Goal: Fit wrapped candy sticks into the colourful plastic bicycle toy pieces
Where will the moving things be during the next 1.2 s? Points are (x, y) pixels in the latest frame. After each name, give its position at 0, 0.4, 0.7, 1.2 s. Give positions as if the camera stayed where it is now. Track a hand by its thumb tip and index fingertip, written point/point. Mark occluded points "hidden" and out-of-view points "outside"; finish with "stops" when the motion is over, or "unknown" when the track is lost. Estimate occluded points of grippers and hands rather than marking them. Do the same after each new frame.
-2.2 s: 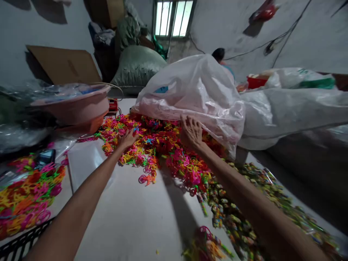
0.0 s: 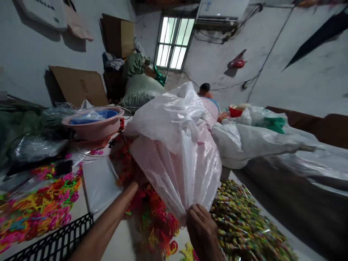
right hand: (191, 214)/(189, 226) (195, 203)/(200, 213) (176, 198)/(176, 203) (188, 175)/(203, 156)

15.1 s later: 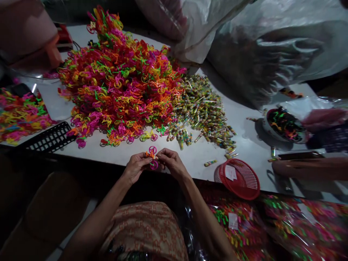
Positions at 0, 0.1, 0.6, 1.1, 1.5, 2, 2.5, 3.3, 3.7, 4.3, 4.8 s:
orange toy bicycle with pink wheels: (152, 157) (151, 159) (155, 157) (157, 164) (158, 162) (169, 158) stops
yellow toy bicycle with pink and lime wheels: hidden hidden hidden hidden hidden hidden (150, 146) (152, 150) (153, 154) (156, 157) (157, 150)
wrapped candy stick: (157, 157) (157, 159) (164, 156) (161, 164) (167, 160) (173, 157) stops
wrapped candy stick: hidden hidden hidden hidden hidden hidden (171, 139) (157, 152) (156, 153) (159, 155) hidden
left hand: (155, 159)/(153, 156) (155, 161)/(154, 158) (157, 157)/(155, 157) (161, 164)/(161, 164) (163, 165)/(161, 164) (147, 138)/(151, 134) (155, 143)/(157, 141) (153, 149)/(154, 143) (154, 150)/(148, 147) (157, 154)/(150, 150) (156, 149)/(153, 144)
right hand: (157, 155)/(158, 158) (156, 156)/(158, 160) (166, 152)/(166, 157) (162, 158)/(164, 159) (164, 159)/(165, 160) (180, 141)/(181, 139) (169, 142)/(166, 146) (160, 150)/(158, 151) (159, 149)/(158, 151) (161, 152)/(161, 156) (178, 143)/(177, 145)

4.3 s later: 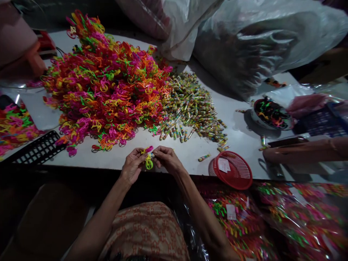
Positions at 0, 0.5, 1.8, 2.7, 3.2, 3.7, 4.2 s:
multicoloured toy bicycle with yellow wheel: hidden hidden hidden hidden hidden (76, 138) (144, 149)
wrapped candy stick: hidden (176, 141) (178, 139) (165, 138) (177, 140) (162, 140) (149, 146)
right hand: (152, 152)/(153, 156) (170, 141)/(170, 144) (177, 140)/(177, 140) (164, 139)/(163, 138) (175, 141)/(175, 139) (160, 143)/(161, 140) (150, 146)/(149, 146)

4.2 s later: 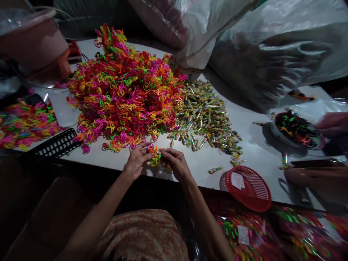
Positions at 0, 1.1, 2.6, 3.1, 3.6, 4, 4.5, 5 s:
multicoloured toy bicycle with yellow wheel: (154, 154) (160, 162) (165, 156) stops
orange toy bicycle with red wheels: hidden hidden (143, 145) (145, 144) (147, 152) (155, 157) (157, 162) (159, 162)
wrapped candy stick: (159, 152) (165, 163) hidden hidden hidden hidden hidden hidden
wrapped candy stick: hidden hidden (186, 137) (162, 149) (158, 151) (160, 155) (162, 161) (163, 162)
left hand: (156, 154)/(151, 142) (163, 165)/(165, 158) (141, 144)/(144, 139) (145, 143)/(141, 141) (148, 152)/(145, 146) (157, 161)/(152, 158) (158, 163)/(158, 159) (161, 166)/(160, 162)
right hand: (161, 152)/(159, 152) (166, 158)/(166, 162) (188, 143)/(187, 142) (163, 146)/(165, 146) (161, 151)/(161, 150) (162, 153)/(162, 152) (163, 159)/(163, 159) (165, 157)/(167, 162)

